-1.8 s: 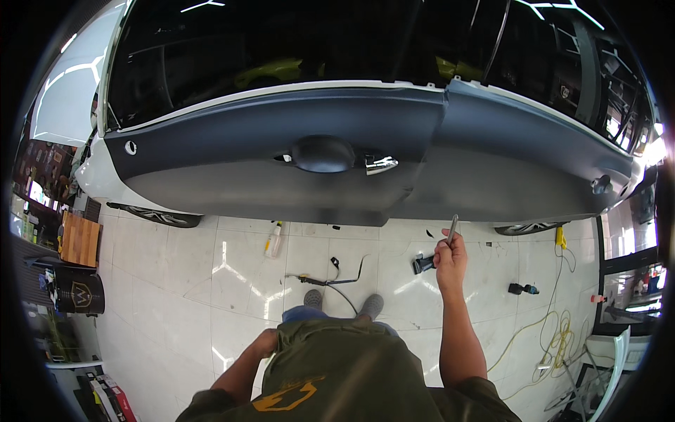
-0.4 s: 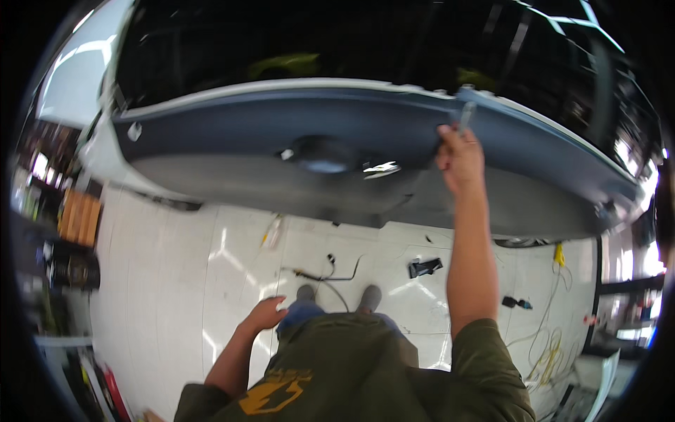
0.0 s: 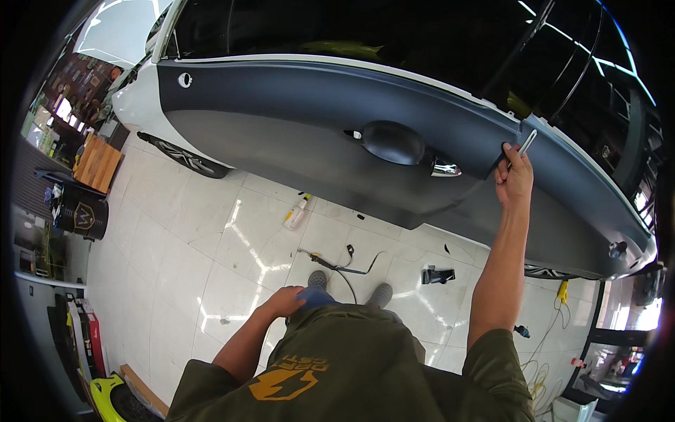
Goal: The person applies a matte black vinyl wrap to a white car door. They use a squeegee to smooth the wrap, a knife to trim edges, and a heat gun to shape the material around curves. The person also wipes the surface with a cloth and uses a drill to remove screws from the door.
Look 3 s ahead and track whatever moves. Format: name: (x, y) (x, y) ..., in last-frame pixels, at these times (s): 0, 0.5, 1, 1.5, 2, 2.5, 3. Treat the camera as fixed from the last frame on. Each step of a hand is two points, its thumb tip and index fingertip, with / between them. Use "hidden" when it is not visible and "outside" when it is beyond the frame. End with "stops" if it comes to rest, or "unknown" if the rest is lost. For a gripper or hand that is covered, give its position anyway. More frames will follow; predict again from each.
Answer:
slim silver utility knife: (525, 146) (536, 191) (541, 248) (340, 332) (181, 250) (159, 215) (146, 191)
matte black wrapped front car door: (332, 132) (285, 143) (267, 180) (319, 124) stops
left hand: (305, 302)/(303, 289) (273, 287)/(275, 274) (234, 304)/(235, 295) (203, 318)/(206, 313) (173, 282)/(175, 279) (147, 253)/(149, 248) (139, 208)/(144, 205)
right hand: (509, 145)/(514, 150) (511, 224)/(517, 230) (515, 240)/(519, 236) (329, 337)/(339, 326) (178, 251)/(181, 243) (83, 241)/(79, 233) (143, 190)/(147, 184)

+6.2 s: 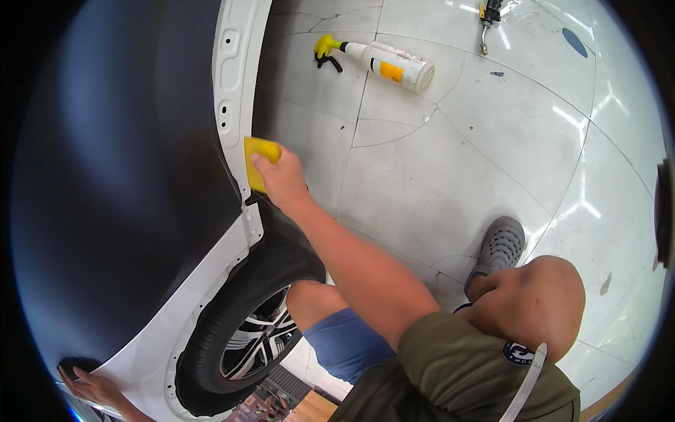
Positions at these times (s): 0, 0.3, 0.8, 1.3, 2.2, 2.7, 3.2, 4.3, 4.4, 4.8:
yellow squeegee: (260, 161) (242, 171) (253, 172) (226, 117) (230, 115) outside outside hidden hidden hidden
right hand: (251, 156)/(251, 152) (239, 179)/(238, 168) (246, 178)/(246, 170) (220, 128)/(221, 120) (223, 109)/(227, 105) outside outside unknown

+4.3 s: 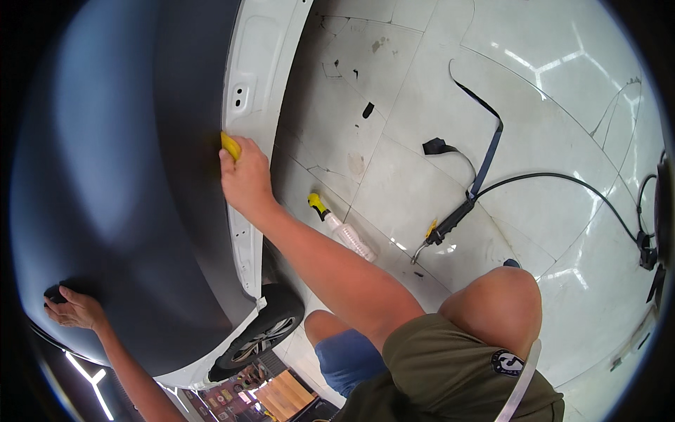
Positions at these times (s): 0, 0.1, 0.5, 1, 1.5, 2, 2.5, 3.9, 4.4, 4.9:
yellow squeegee: (231, 147) (237, 133) (238, 92) (272, 0) (241, 55) (245, 54) outside outside hidden hidden
left hand: (63, 286)/(43, 296) (63, 284)/(43, 294) (64, 285)/(46, 296) (66, 285)/(47, 294) (66, 287)/(46, 296) (65, 285)/(45, 295) (65, 284)/(46, 295) outside unknown
right hand: (227, 149)/(232, 139) (233, 131)/(239, 124) (233, 93)/(237, 87) (266, 2)/(271, 6) (235, 57)/(245, 57) (241, 42)/(247, 40) outside unknown

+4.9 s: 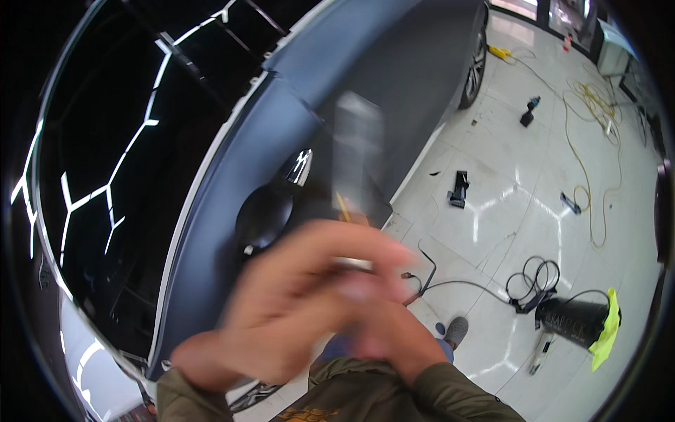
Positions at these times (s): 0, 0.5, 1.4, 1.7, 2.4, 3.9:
slim silver utility knife: (353, 264) (252, 154) hidden hidden hidden hidden
matte black wrapped front car door: (258, 200) (292, 211) (275, 222) (271, 226) (276, 226) (293, 226)
yellow squeegee: (344, 208) (354, 190) (351, 229) (355, 225) (351, 225) (385, 202)
left hand: (363, 283)/(393, 233) (242, 169)/(249, 154) (200, 166)/(198, 151) (202, 163)/(201, 148) (203, 159)/(203, 149) (213, 169)/(215, 154)
right hand: (344, 222)/(346, 206) (354, 191)/(358, 173) (362, 223)/(371, 210) (368, 220)/(375, 206) (362, 225)/(372, 213) (390, 206)/(392, 195)

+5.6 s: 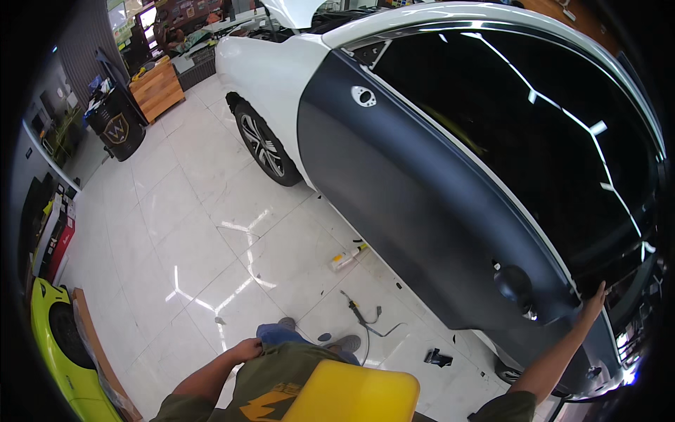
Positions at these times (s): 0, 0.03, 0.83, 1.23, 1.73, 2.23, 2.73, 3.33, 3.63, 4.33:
matte black wrapped front car door: (432, 200) (428, 200) (404, 262) (325, 305) (284, 266) (305, 253) (313, 296) (237, 226) stops
left hand: (263, 352)/(264, 348) (259, 353)/(259, 349) (209, 365)/(210, 362) (203, 407)/(220, 384) (134, 348)/(148, 327) (152, 360)/(158, 348) (143, 371)/(154, 359) (122, 412)/(129, 409) unknown
right hand: (600, 285)/(601, 283) (599, 290)/(599, 288) outside unknown

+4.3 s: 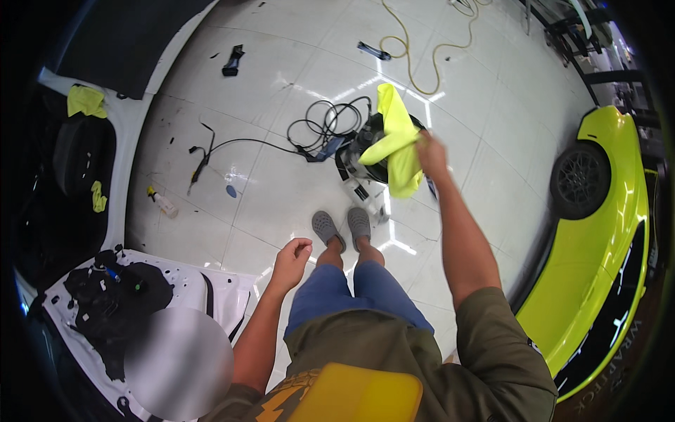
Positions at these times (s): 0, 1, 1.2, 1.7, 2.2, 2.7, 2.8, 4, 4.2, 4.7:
black gas cylinder: (378, 153) (364, 170) (426, 145) (488, 118) (484, 115) (472, 112) stops
neon yellow cloth: (395, 142) (381, 157) (448, 118) (496, 106) (513, 96) stops
black gas hose with torch: (322, 127) (322, 127) (322, 127) (322, 127) (322, 127) (322, 127) (322, 127) (322, 127) (322, 127) (357, 126)
large crumpled dark vinyl scrap: (327, 150) (327, 150) (327, 150) (327, 150) (327, 150) (327, 150) (333, 146) (433, 170) (475, 160) hidden
left hand: (308, 246)/(309, 243) (380, 168)/(365, 164) (443, 134)/(423, 122) (491, 115)/(473, 99) (507, 117)/(491, 95) (340, 156)/(330, 139) (335, 155)/(325, 143) (390, 151)/(384, 145) (325, 133)/(326, 148) (348, 115)/(347, 118)
right hand: (416, 143)/(423, 135) (404, 132)/(401, 126) (458, 122)/(453, 122) (510, 112)/(510, 115) (533, 127)/(530, 128) (435, 170)/(441, 166) (415, 159)/(420, 152) (474, 165)/(477, 171) (492, 171)/(496, 171) (369, 97)/(367, 96)

